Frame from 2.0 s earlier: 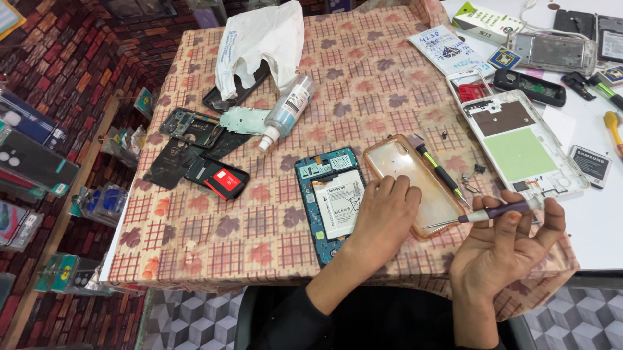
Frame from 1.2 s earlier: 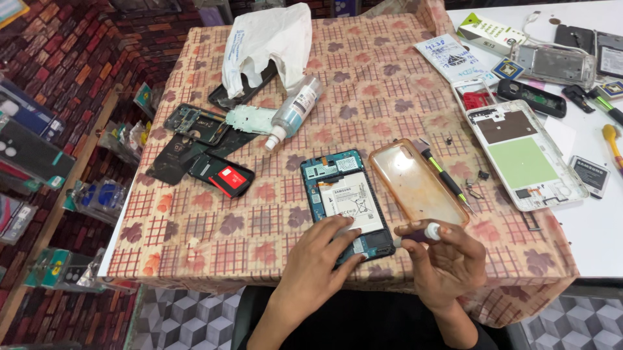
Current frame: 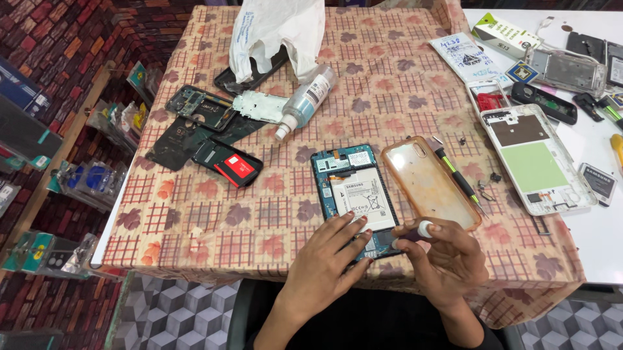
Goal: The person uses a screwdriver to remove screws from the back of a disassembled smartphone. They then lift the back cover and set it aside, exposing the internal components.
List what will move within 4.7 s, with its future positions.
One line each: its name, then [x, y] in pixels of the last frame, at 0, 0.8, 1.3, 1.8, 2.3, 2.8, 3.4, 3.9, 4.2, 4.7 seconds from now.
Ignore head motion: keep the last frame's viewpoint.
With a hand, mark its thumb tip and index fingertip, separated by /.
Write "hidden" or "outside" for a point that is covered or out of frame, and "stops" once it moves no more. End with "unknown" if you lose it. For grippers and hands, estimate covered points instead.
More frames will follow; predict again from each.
purple-handled precision screwdriver: [411, 234] [405, 248] [406, 259] [385, 253] [397, 248] [402, 240] [399, 243] [395, 248] [395, 250] [413, 239]
left hand: [367, 262]/[367, 236] [369, 263]/[367, 233] [353, 268]/[348, 237] [349, 268]/[347, 232] [344, 273]/[343, 240] [368, 270]/[368, 255] [372, 268]/[368, 254] [380, 261]/[373, 247] [379, 261]/[372, 241] [375, 264]/[371, 239]
right hand: [405, 240]/[437, 224] [393, 250]/[431, 240] [393, 264]/[427, 255] [378, 260]/[394, 245] [410, 247]/[420, 236] [407, 243]/[423, 227] [398, 257]/[417, 231] [407, 254]/[410, 246] [404, 256]/[407, 241] [422, 244]/[440, 222]

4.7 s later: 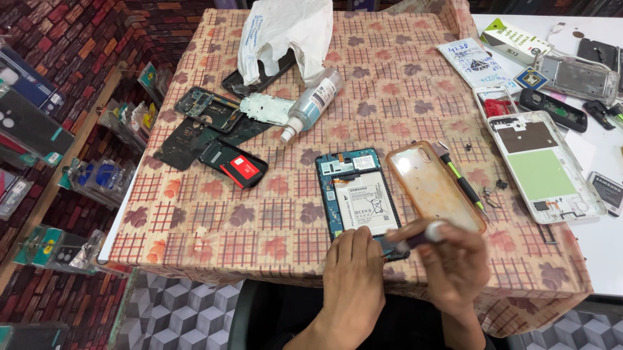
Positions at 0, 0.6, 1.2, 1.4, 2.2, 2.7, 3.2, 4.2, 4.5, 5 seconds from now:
purple-handled precision screwdriver: [413, 241] [437, 220] [481, 230] [508, 232] [467, 236] [509, 221] [494, 206] [490, 219] [450, 234] [430, 251]
left hand: [375, 266]/[371, 241] [372, 269]/[369, 246] [373, 260]/[380, 246] [418, 238]/[422, 222] [354, 243]/[351, 222] [351, 270]/[354, 252] [348, 269]/[352, 259] [349, 269]/[352, 261] [350, 269]/[352, 259] [350, 270]/[355, 255]
right hand: [422, 246]/[440, 225] [446, 220]/[470, 200] [506, 225]/[534, 218] [534, 231]/[573, 227] [467, 236]/[507, 226] [490, 223]/[560, 219] [479, 210]/[539, 206] [476, 218]/[537, 218] [438, 236]/[496, 231] [416, 256]/[472, 245]

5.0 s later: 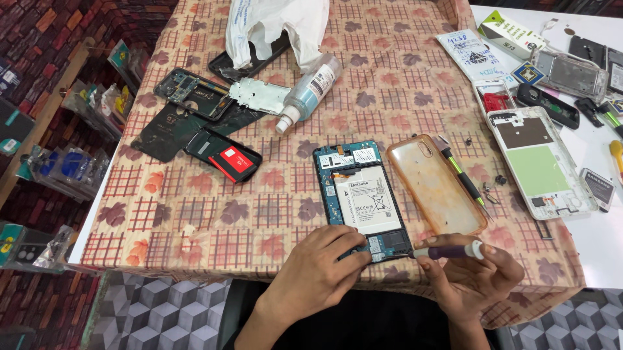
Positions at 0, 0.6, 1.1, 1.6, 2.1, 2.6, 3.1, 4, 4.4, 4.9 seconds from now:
purple-handled precision screwdriver: [440, 252] [417, 253] [411, 247] [419, 244] [520, 215] [508, 226] [506, 225] [480, 236] [432, 250] [429, 252]
right hand: [424, 256]/[485, 247] [413, 267]/[444, 246] [394, 263]/[435, 236] [399, 257]/[453, 233] [497, 220]/[568, 227] [493, 228]/[551, 232] [491, 224]/[548, 229] [465, 237]/[535, 235] [419, 254]/[476, 245] [415, 255]/[470, 247]

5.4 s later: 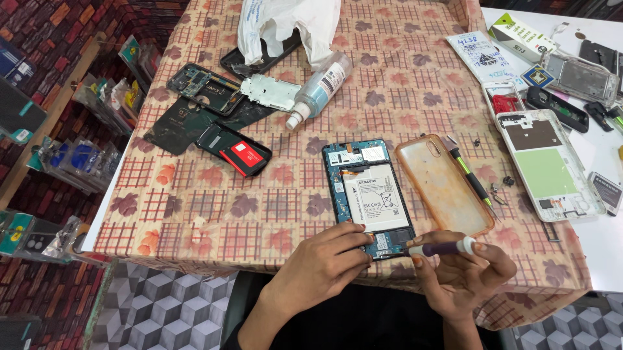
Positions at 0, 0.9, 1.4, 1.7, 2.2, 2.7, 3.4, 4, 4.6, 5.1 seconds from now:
purple-handled precision screwdriver: [434, 249] [430, 245] [409, 244] [408, 245] [415, 244] [404, 258] [489, 191] [472, 187] [459, 239] [426, 245]
left hand: [366, 269]/[364, 261] [367, 269]/[365, 259] [366, 267]/[365, 259] [365, 268]/[362, 260] [364, 269]/[364, 259] [365, 270]/[366, 257] [345, 269]/[357, 261] [350, 270]/[348, 264] [351, 269]/[343, 258] [352, 271]/[347, 255]
right hand: [419, 253]/[474, 247] [414, 252]/[464, 235] [405, 258]/[437, 238] [390, 256]/[430, 233] [399, 257]/[442, 235] [393, 264]/[431, 251] [486, 196]/[534, 203] [463, 192]/[507, 193] [450, 232]/[509, 240] [415, 249]/[466, 246]

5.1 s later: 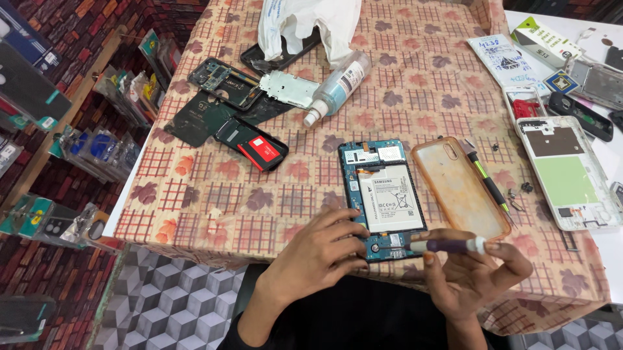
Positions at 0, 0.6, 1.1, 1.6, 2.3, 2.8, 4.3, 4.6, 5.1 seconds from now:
purple-handled precision screwdriver: [440, 246] [412, 137] [378, 113] [376, 116] [374, 117] [373, 117] [370, 120] [374, 117] [439, 99]
left hand: [363, 269]/[359, 252] [359, 221]/[354, 198] [356, 197]/[349, 170] [354, 195]/[349, 170] [353, 195]/[348, 171] [353, 194]/[349, 170] [354, 194]/[347, 172] [352, 191]/[347, 172] [336, 142]/[340, 139]
right hand: [428, 249]/[482, 248] [399, 151]/[444, 127] [371, 119]/[404, 94] [370, 120]/[402, 97] [368, 122]/[398, 99] [369, 123]/[397, 99] [363, 128]/[390, 105] [369, 123]/[398, 101] [425, 112]/[475, 88]

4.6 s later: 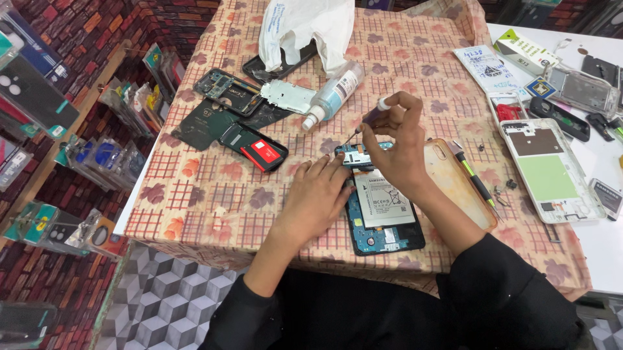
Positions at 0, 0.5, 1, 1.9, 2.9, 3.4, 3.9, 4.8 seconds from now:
purple-handled precision screwdriver: [368, 119] [427, 101] [475, 129] [482, 200] [475, 198] [483, 177] [475, 144] [461, 130]
opened Samsung smartphone with blue board and white battery: [380, 198] [377, 193] [372, 186] [359, 162] [362, 160] [349, 84] [389, 111] [398, 145]
left hand: [350, 188]/[345, 171] [334, 144]/[337, 141] [337, 150]/[336, 132] [337, 160]/[332, 148] [336, 162]/[340, 160] [312, 105]/[313, 85] [336, 122]/[351, 95] [359, 155]/[363, 131]
right hand: [364, 124]/[389, 103] [415, 113]/[457, 90] [468, 141]/[480, 123] [464, 174]/[471, 168] [460, 184]/[465, 176] [470, 179]/[474, 168] [471, 155]/[474, 140] [457, 139]/[483, 110]

